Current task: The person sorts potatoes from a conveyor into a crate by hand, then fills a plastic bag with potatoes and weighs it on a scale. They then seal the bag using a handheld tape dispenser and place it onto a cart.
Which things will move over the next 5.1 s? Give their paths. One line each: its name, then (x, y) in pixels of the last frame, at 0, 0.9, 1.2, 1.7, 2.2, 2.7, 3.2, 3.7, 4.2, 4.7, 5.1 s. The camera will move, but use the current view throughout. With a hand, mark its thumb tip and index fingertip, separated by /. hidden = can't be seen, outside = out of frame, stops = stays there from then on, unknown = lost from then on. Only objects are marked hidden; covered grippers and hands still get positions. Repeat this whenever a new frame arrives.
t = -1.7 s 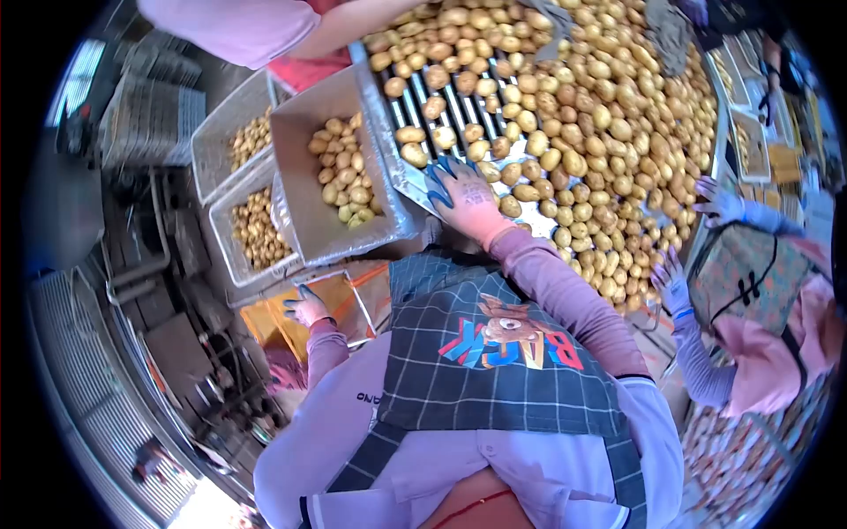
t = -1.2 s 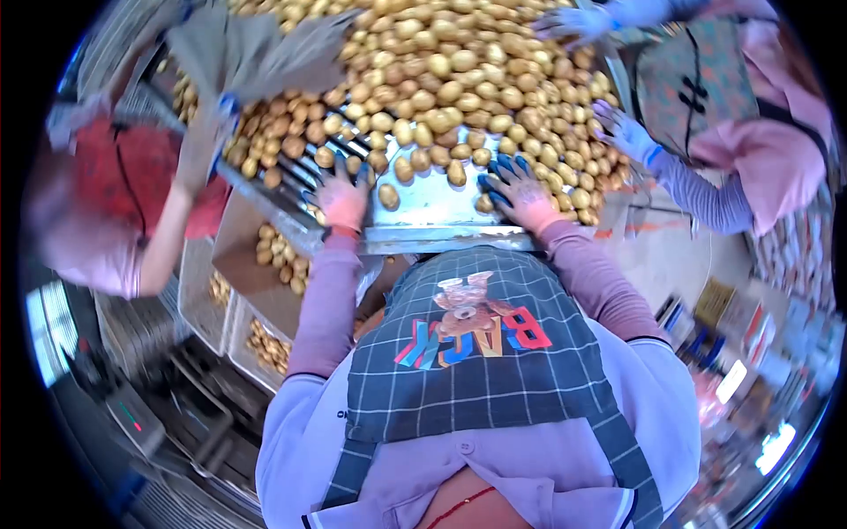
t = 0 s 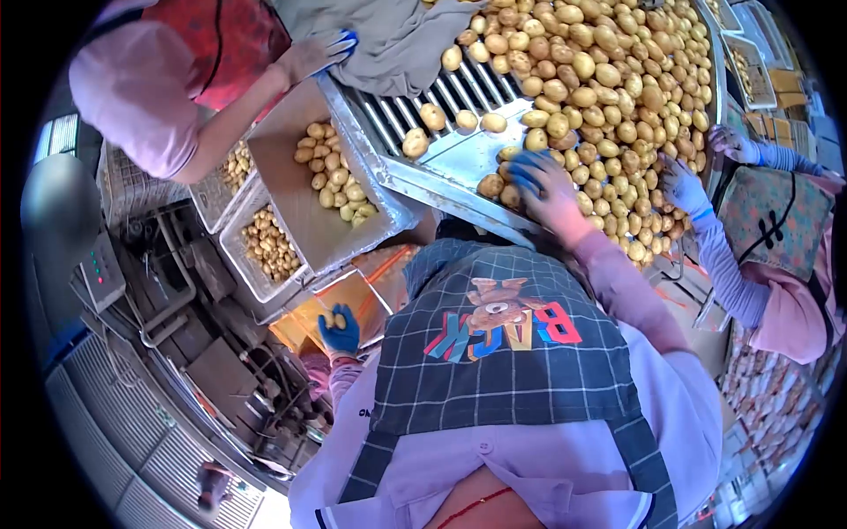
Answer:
white printed label sheet: hidden hidden hidden hidden hidden (414, 419) (441, 440) (554, 356) (625, 286) (598, 278) (579, 264)
left hand: (320, 315)/(333, 309) (459, 177)/(444, 143) (494, 186)/(489, 146) (508, 169)/(503, 134) (324, 370)/(307, 386) (405, 431)/(407, 424) (416, 451)/(418, 452) (565, 373)/(575, 358) (539, 344)/(542, 337) (544, 354)/(547, 349) (549, 357)/(553, 350)
right hand: (518, 187)/(515, 166) (576, 252)/(579, 232) (587, 266)/(597, 247) (566, 250)/(574, 231) (584, 260)/(584, 242) (479, 378)/(466, 371) (481, 413)/(470, 404) (609, 356)/(606, 346) (649, 283)/(647, 273) (630, 276)/(627, 266) (602, 265)/(594, 254)

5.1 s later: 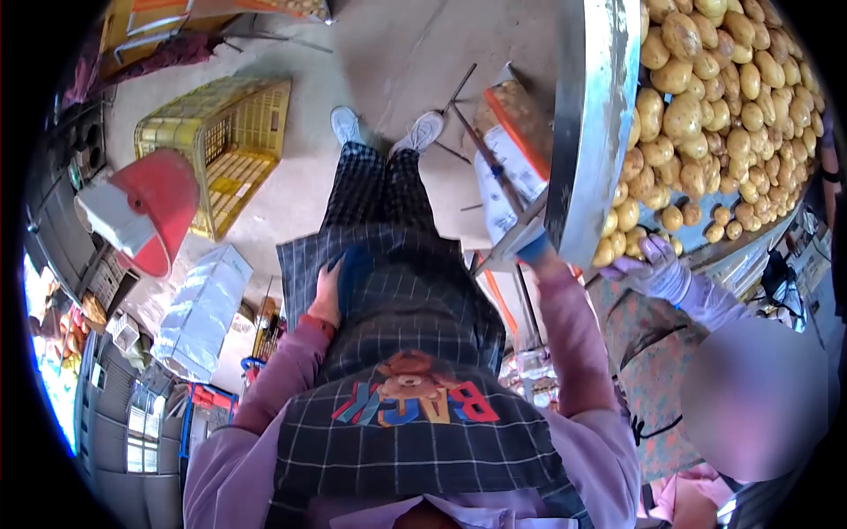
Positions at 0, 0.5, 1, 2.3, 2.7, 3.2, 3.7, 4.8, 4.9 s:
white printed label sheet: (507, 181) (502, 168) hidden (386, 358) (404, 323) (389, 339) (374, 355) stops
metal bag-holder stand: (496, 179) (501, 192) (531, 248) (367, 362) stops
clear orange-striped bag of potatoes: (512, 145) (512, 145) (538, 198) (374, 316) (391, 293) (400, 285) (385, 289) stops
left hand: (345, 255)/(358, 250) (354, 269)/(367, 259) (332, 306)/(346, 297) (373, 366)/(376, 361) (377, 365)/(380, 359) (374, 362)/(374, 355) (360, 351)/(359, 346) (372, 353)/(369, 346) (367, 354)/(362, 346)
right hand: (536, 215)/(535, 191) (545, 226)/(536, 211) (483, 219)/(488, 209) (379, 371)/(371, 364) (407, 345)/(404, 334) (410, 327)/(412, 322) (410, 338)/(411, 336) (362, 321)/(354, 314) (370, 319)/(368, 311)

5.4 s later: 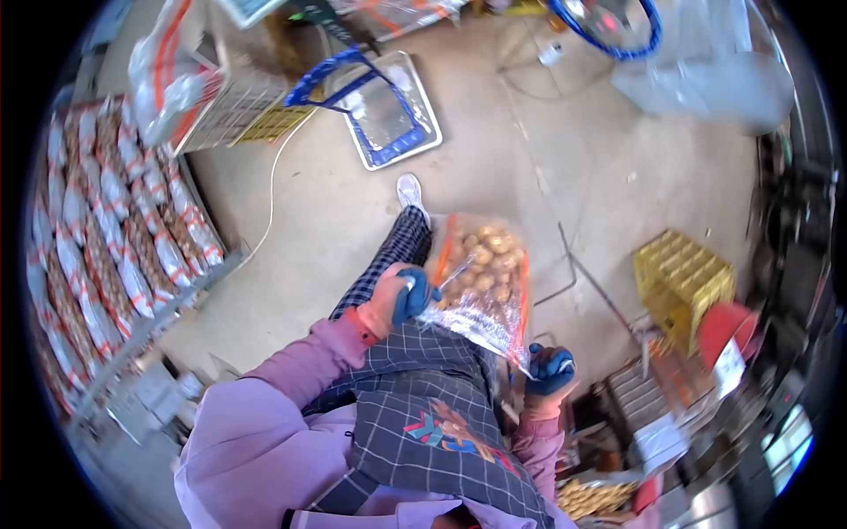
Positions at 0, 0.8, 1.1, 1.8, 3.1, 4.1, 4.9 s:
white printed label sheet: (481, 282) (327, 106) hidden hidden (357, 134) stops
clear orange-striped bag of potatoes: (480, 280) (355, 103) (347, 108) stops
empty clear orange-striped bag: hidden outside outside (239, 78) (573, 367) (622, 348) (624, 381)
left hand: (412, 283)/(417, 294) (229, 125)/(228, 131) (196, 107)/(190, 108) (318, 308)/(343, 263) (577, 310)/(578, 302) (635, 309)/(636, 300) (638, 324)/(638, 322)
right hand: (556, 351)/(545, 368) (367, 12)/(358, 19) outside (355, 54)/outside (596, 376)/(596, 374) (633, 353)/(628, 353) (635, 382)/(629, 380)

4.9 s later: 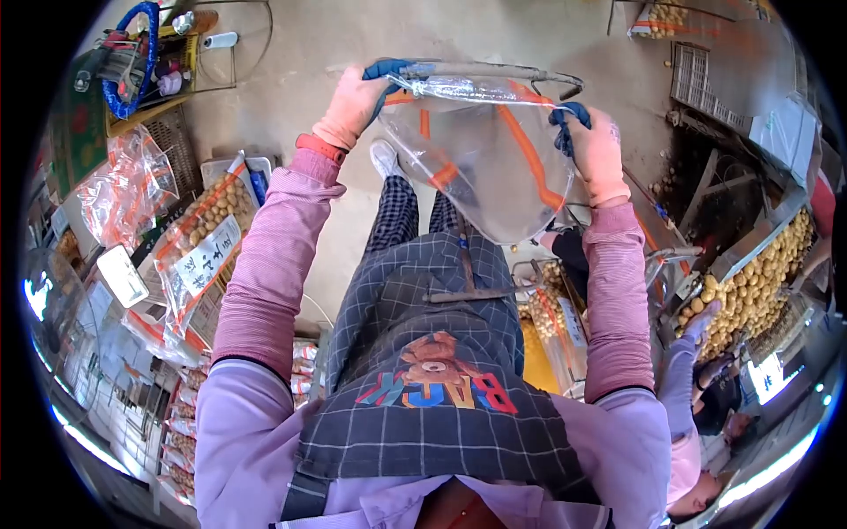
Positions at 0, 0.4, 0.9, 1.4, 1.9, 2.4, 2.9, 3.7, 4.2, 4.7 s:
metal bag-holder stand: (466, 188) (466, 188) (466, 188) (463, 217) (502, 302) (499, 374) (552, 415) hidden hidden hidden
empty clear orange-striped bag: (479, 152) (461, 118) (457, 215) (457, 229) (506, 318) (503, 383) (550, 419) hidden hidden hidden
handful of potatoes: hidden hidden hidden hidden hidden hidden hidden (698, 274) (666, 271) (213, 337)
left hand: (394, 77)/(408, 69) (387, 95)/(396, 94) (413, 263)/(418, 266) (375, 245)/(391, 243) (293, 286)/(305, 291) (433, 270)/(439, 271) (693, 283)/(675, 276) (718, 286)/(716, 288) (688, 282)/(697, 290) (197, 395)/(180, 376)
right hand: (561, 111)/(555, 116) (534, 112)/(543, 114) (524, 257)/(533, 237) (467, 291)/(474, 267) (471, 342)/(474, 335) (458, 386)/(462, 382) (600, 369)/(606, 361) (720, 281)/(731, 278) (696, 288)/(713, 276) (183, 368)/(162, 347)

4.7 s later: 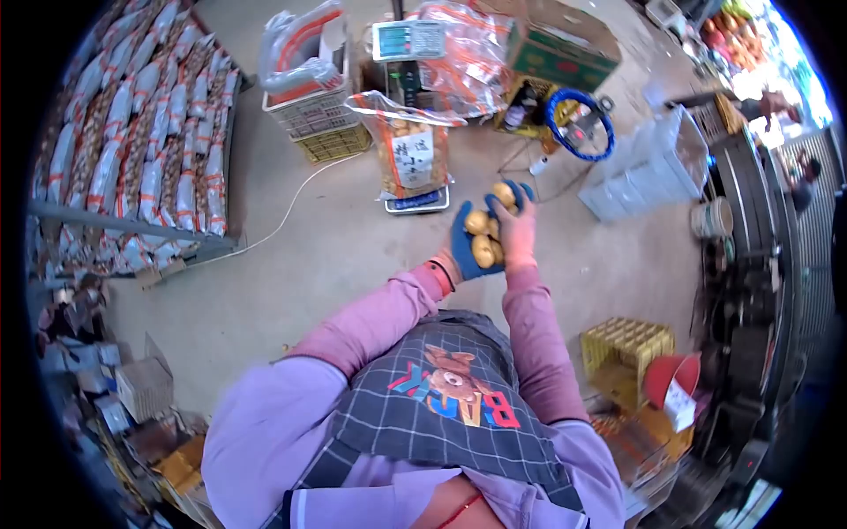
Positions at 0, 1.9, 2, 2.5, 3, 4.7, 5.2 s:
handful of potatoes: (487, 233) (410, 118) hidden hidden hidden hidden hidden
handful of potatoes: hidden hidden hidden hidden (552, 515) (408, 104) hidden
left hand: (468, 207)/(510, 212) (424, 224)/(434, 220) (444, 254)/(461, 257) (601, 454)/(591, 460) (556, 513)/(545, 517) (388, 101)/(401, 99) (378, 68)/(376, 73)
right hand: (491, 202)/(510, 187) (598, 467)/(592, 465) (591, 490)/(588, 489) (541, 523)/outside (557, 519)/(557, 525) (414, 82)/(410, 89) (527, 2)/(516, 9)

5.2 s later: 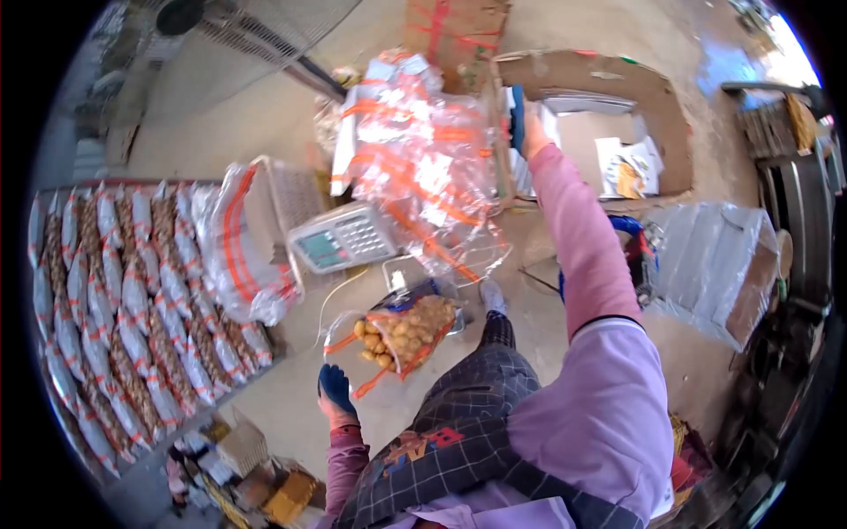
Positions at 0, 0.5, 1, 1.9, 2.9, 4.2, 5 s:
clear orange-striped bag of potatoes: (397, 333) (397, 333) (380, 349) (392, 342) (400, 339) (390, 342) (375, 346)
white and brown cardboard piece: (511, 116) (524, 139) (391, 373) (411, 356) (405, 343) (369, 353) (340, 357)
red and black handheld bag sealer: (635, 258) (635, 258) (635, 258) (635, 258) (628, 284) (433, 337) (388, 363)
left hand: (324, 376)/(326, 365) (311, 390)/(306, 383) (323, 380)/(320, 375) (410, 373)/(419, 355) (382, 345)/(376, 335) (343, 363)/(337, 348) (325, 384)/(328, 376)
right hand: (522, 94)/(504, 111) (530, 141)/(541, 132) (378, 356)/(387, 345) (422, 400)/(413, 390) (622, 293)/(626, 288) (419, 354)/(425, 341) (366, 377)/(375, 363)

